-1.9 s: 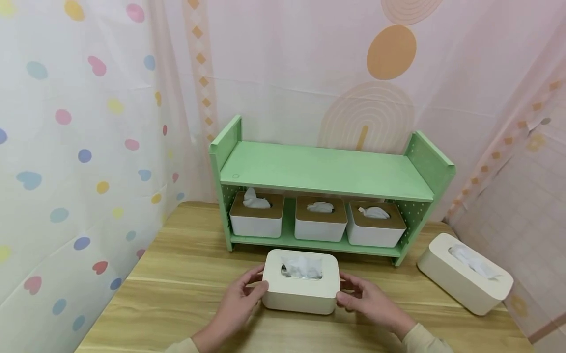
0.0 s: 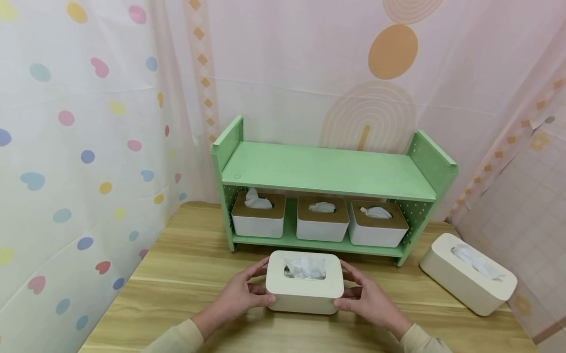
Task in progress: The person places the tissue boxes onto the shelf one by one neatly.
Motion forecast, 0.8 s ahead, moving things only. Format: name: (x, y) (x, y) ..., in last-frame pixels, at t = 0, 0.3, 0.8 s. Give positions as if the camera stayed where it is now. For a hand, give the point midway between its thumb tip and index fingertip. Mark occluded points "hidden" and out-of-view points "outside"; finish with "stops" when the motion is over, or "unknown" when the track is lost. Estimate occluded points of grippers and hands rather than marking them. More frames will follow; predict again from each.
right hand: (322, 278) (323, 278) (326, 266)

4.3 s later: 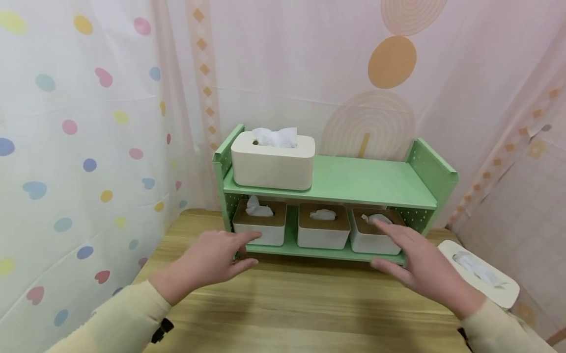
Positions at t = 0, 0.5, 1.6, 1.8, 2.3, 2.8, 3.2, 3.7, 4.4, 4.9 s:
cream tissue box: (476, 277) (476, 277) (462, 291) (455, 300) (415, 306) (355, 306) (322, 300) (315, 297) stops
left hand: (248, 248) (276, 291) (292, 314) (294, 316) (297, 321) (295, 308) (280, 292) (272, 286) stops
right hand: (360, 240) (470, 259) (469, 287) (461, 291) (421, 295) (359, 294) (328, 287) (320, 284) (333, 288) (333, 287)

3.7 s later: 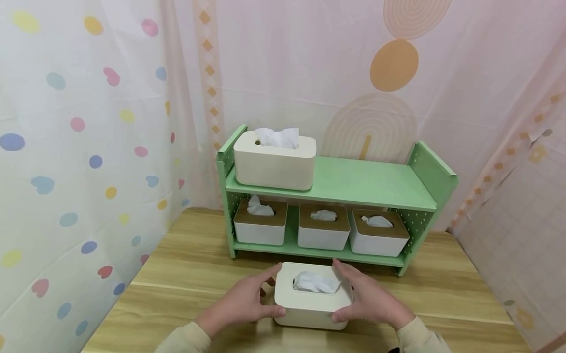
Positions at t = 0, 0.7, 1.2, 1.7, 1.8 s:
right hand: (319, 284) (332, 287) (332, 287) (338, 286) (343, 283)

